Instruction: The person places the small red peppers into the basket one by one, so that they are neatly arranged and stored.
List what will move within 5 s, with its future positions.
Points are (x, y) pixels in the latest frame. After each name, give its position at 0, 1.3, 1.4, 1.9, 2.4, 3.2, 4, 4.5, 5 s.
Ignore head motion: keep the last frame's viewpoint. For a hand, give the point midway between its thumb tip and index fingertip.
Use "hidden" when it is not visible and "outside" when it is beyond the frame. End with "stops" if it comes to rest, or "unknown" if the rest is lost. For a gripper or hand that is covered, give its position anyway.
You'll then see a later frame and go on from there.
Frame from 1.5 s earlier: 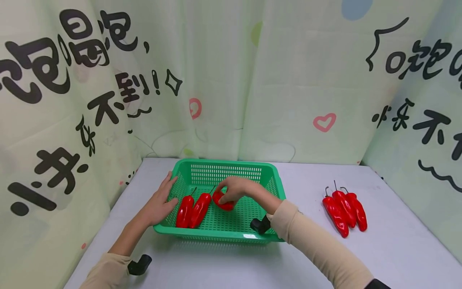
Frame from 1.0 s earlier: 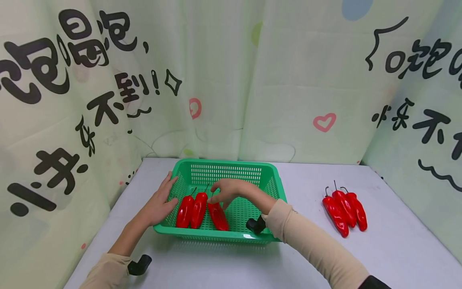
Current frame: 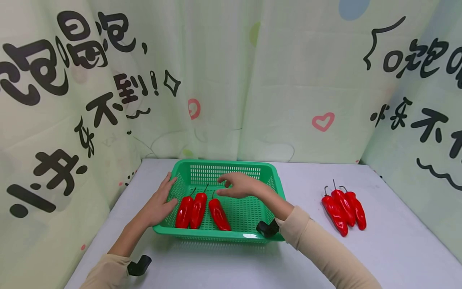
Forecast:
right hand: (224, 188) (249, 188) (251, 189) (262, 189) (271, 188) (283, 188) (293, 190) (300, 192) (308, 195)

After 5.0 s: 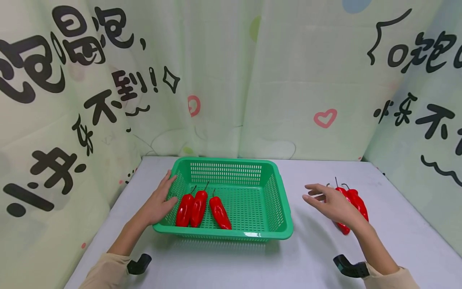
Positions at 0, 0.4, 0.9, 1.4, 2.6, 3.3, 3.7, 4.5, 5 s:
small red pepper: (341, 224) (341, 224) (341, 224) (335, 212) (330, 213) (325, 212) (324, 211) (320, 198) (312, 193)
right hand: (309, 193) (318, 197) (328, 201) (335, 202) (333, 204) (326, 206) (326, 205) (322, 192) (316, 188)

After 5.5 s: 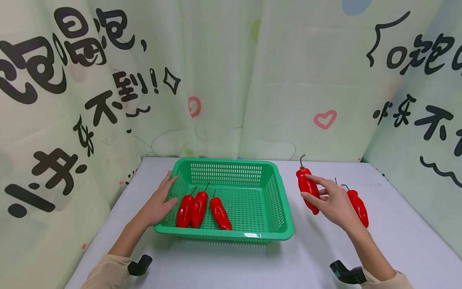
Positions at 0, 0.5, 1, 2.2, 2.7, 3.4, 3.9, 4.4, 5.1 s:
small red pepper: (308, 189) (299, 186) (289, 183) (260, 191) (252, 202) (244, 210) (240, 213) (231, 214) (226, 213)
right hand: (310, 185) (302, 182) (293, 179) (260, 187) (252, 199) (243, 206) (238, 210) (236, 212) (233, 210)

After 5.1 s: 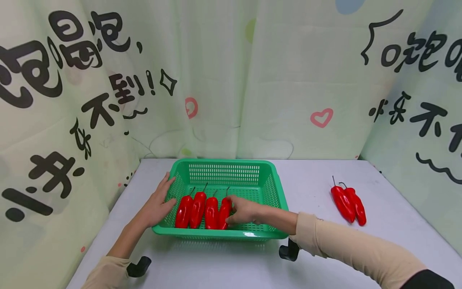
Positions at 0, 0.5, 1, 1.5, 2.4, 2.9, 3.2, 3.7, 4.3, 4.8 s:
right hand: (231, 210) (234, 211) (239, 205) (245, 197) (264, 184) (277, 181) (285, 182) (295, 181) (310, 181) (325, 182)

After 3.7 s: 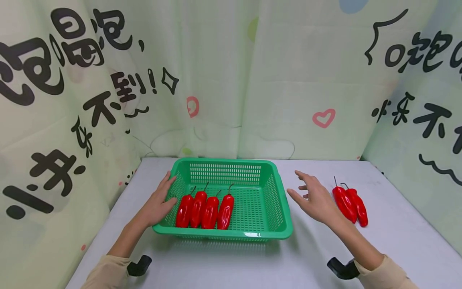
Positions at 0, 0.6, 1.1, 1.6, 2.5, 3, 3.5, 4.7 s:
small red pepper: (345, 204) (345, 204) (345, 204) (345, 204) (341, 201) (342, 201) (336, 205) (334, 207)
right hand: (297, 182) (311, 182) (327, 183) (337, 185) (342, 192) (344, 193) (337, 197) (336, 197)

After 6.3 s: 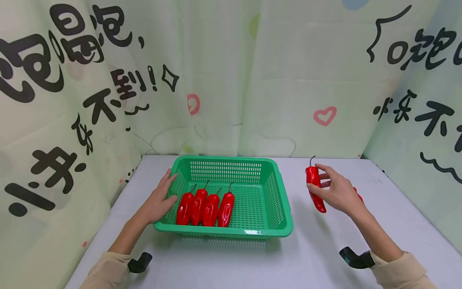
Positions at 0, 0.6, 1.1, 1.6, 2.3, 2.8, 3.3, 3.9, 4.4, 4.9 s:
small red pepper: (315, 189) (293, 205) (293, 205) (293, 205) (293, 205) (293, 205) (293, 205) hidden hidden (290, 194)
right hand: (316, 177) (311, 171) (311, 174) (311, 174) (310, 176) (303, 183) (296, 190) (289, 194) stops

